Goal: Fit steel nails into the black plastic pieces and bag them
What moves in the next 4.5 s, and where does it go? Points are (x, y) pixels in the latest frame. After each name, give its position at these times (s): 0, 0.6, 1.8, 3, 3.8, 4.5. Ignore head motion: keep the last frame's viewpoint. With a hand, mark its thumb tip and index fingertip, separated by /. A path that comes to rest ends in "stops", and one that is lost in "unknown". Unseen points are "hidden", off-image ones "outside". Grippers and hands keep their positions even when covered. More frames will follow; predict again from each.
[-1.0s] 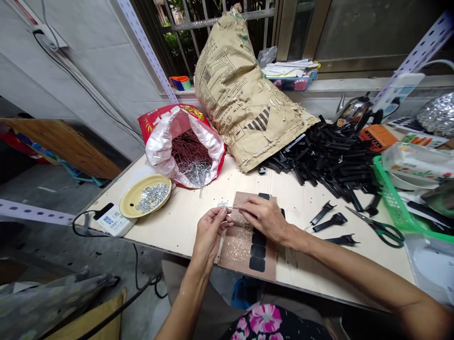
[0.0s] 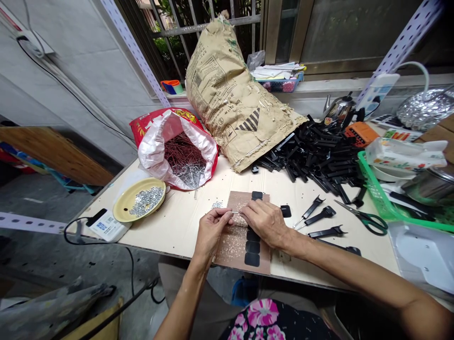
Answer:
black plastic piece with nail: (262, 212) (264, 215) (265, 217) (266, 217) (275, 210) (283, 217)
left hand: (232, 213)/(231, 211) (235, 215)/(234, 212) (239, 216)/(239, 222) (241, 218)/(239, 227) (234, 214)/(239, 220) (231, 217)/(234, 211)
right hand: (244, 214)/(246, 216) (245, 215)/(246, 216) (247, 217)/(246, 218) (246, 220)/(249, 221) (261, 205)/(260, 206) (257, 218)/(258, 226)

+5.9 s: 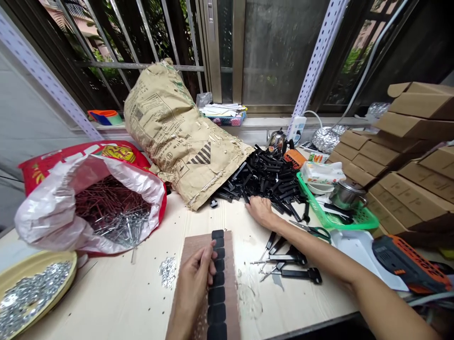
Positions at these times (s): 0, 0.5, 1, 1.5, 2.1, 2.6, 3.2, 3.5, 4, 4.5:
bunch of black plastic pieces: hidden (210, 221) (218, 223) (195, 227) (198, 226) (191, 236) (117, 285) (80, 311) (45, 334) (80, 339)
handful of steel nails: (122, 230) (122, 230) (122, 230) (122, 230) (122, 230) (122, 230) (122, 230) (122, 230) (122, 230) (124, 242)
left hand: (213, 248)/(215, 244) (224, 219)/(223, 224) (233, 221)/(232, 220) (214, 222)/(210, 219) (214, 222)/(212, 216) (207, 232)/(201, 219) (147, 268)/(147, 261) (116, 294)/(113, 289) (90, 306)/(92, 302) (106, 317)/(108, 320)
right hand: (247, 204)/(252, 205) (257, 201)/(259, 202) (236, 222)/(229, 217) (234, 217)/(235, 218) (230, 194)/(230, 194) (228, 189)/(229, 184) (150, 285)/(140, 286) (134, 228)/(136, 229) (142, 230)/(143, 230) (97, 232)/(109, 221)

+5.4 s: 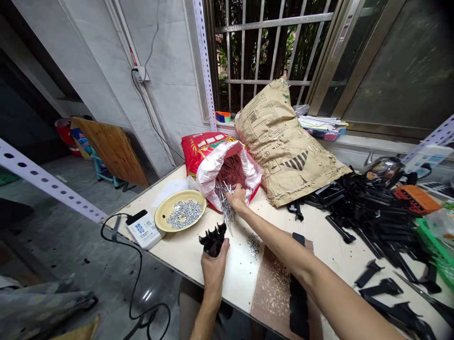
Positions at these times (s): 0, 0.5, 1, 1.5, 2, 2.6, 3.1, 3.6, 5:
bunch of black plastic pieces: (214, 241) (211, 240) (212, 240) (221, 234) (222, 232) (215, 231) (215, 235) (234, 235) (221, 229)
handful of steel nails: (226, 198) (233, 207) stops
left hand: (226, 239)/(222, 239) (227, 239)/(224, 240) (230, 241)/(226, 238) (237, 238)/(232, 233) (239, 237)/(235, 233) (234, 235)/(229, 234) (232, 239)/(228, 236) (241, 242)/(237, 241) (228, 236)/(223, 235)
right hand: (227, 193)/(232, 188) (239, 216)/(235, 213) (236, 221)/(237, 226) (246, 202)/(243, 189) (246, 210)/(242, 204) (250, 243)/(254, 246) (249, 234)/(248, 236) (247, 215)/(248, 207) (252, 196)/(245, 193)

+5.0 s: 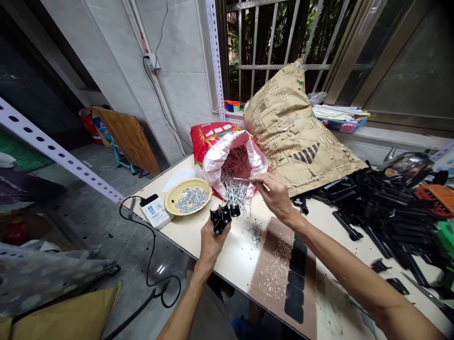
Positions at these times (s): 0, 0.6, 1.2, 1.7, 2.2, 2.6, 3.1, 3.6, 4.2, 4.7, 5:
bunch of black plastic pieces: (223, 216) (221, 213) (220, 212) (228, 211) (219, 211) (217, 212) (227, 212) (226, 203) (230, 192) (231, 195) (224, 196)
left hand: (230, 223)/(225, 222) (232, 220)/(228, 216) (234, 220)/(231, 220) (237, 221)/(232, 218) (231, 219)/(227, 218) (232, 221)/(227, 221) (239, 221)/(235, 217) (236, 210)/(231, 201) (239, 204)/(233, 193) (239, 199)/(236, 194) (227, 189)/(231, 190)
right hand: (254, 186)/(247, 183) (243, 194)/(239, 184) (247, 188)/(246, 181) (232, 191)/(232, 196) (248, 199)/(255, 203) (250, 191)/(249, 182) (227, 201)/(224, 194) (231, 197)/(225, 202) (236, 187)/(231, 185) (237, 192)/(237, 193) (223, 200)/(223, 201)

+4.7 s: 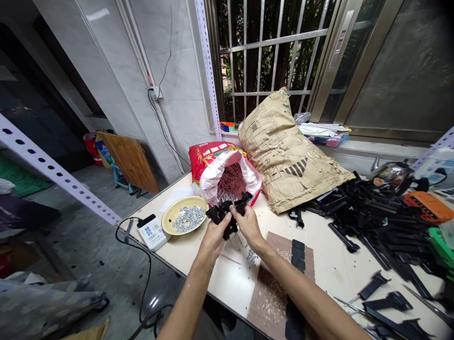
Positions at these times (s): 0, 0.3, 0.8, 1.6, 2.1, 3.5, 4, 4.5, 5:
bunch of black plastic pieces: (227, 212) (220, 213) (221, 209) (222, 211) (220, 215) (306, 219) (298, 221) stops
black plastic piece with nail: hidden hidden hidden hidden hidden hidden (329, 248) (332, 259) (294, 248)
left hand: (234, 215)/(232, 211) (223, 206)/(227, 206) (226, 207)/(224, 204) (224, 208)/(220, 212) (223, 212)/(219, 212) (306, 231)/(306, 213) (330, 242)/(332, 227) (266, 243)/(268, 236) (248, 246)/(250, 246)
right hand: (232, 208)/(233, 210) (219, 217)/(219, 218) (223, 218)/(221, 213) (235, 210)/(236, 205) (234, 212)/(236, 210) (327, 224)/(315, 219) (317, 216)/(312, 211) (307, 219)/(300, 224) (282, 241)/(278, 242)

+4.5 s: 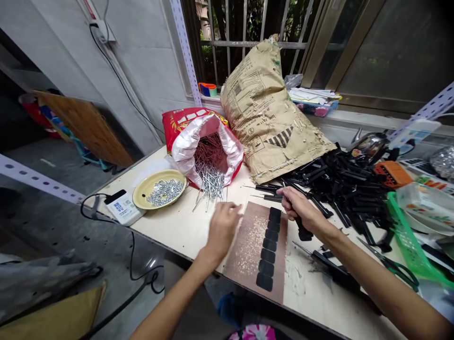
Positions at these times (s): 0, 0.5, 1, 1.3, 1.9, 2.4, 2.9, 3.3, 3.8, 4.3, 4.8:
black plastic piece with nail: (301, 225) (268, 217) (263, 216) (269, 219) (284, 234) (284, 236) (286, 235) (286, 236) (288, 238) (291, 242) (314, 263)
left hand: (242, 214)/(245, 207) (226, 217)/(228, 216) (230, 212)/(230, 212) (236, 213)/(236, 212) (253, 220)/(251, 217) (256, 221)/(254, 220) (257, 222)/(254, 221) (258, 220)/(256, 220) (260, 222)/(260, 224) (265, 228)/(261, 229) (290, 242)/(285, 250)
right hand: (283, 190)/(276, 194) (257, 211)/(254, 212) (244, 215)/(241, 214) (248, 215)/(246, 215) (262, 225)/(262, 226) (264, 227)/(263, 227) (266, 228)/(263, 230) (265, 227)/(263, 226) (269, 228)/(267, 229) (271, 234)/(268, 232) (295, 250)/(290, 250)

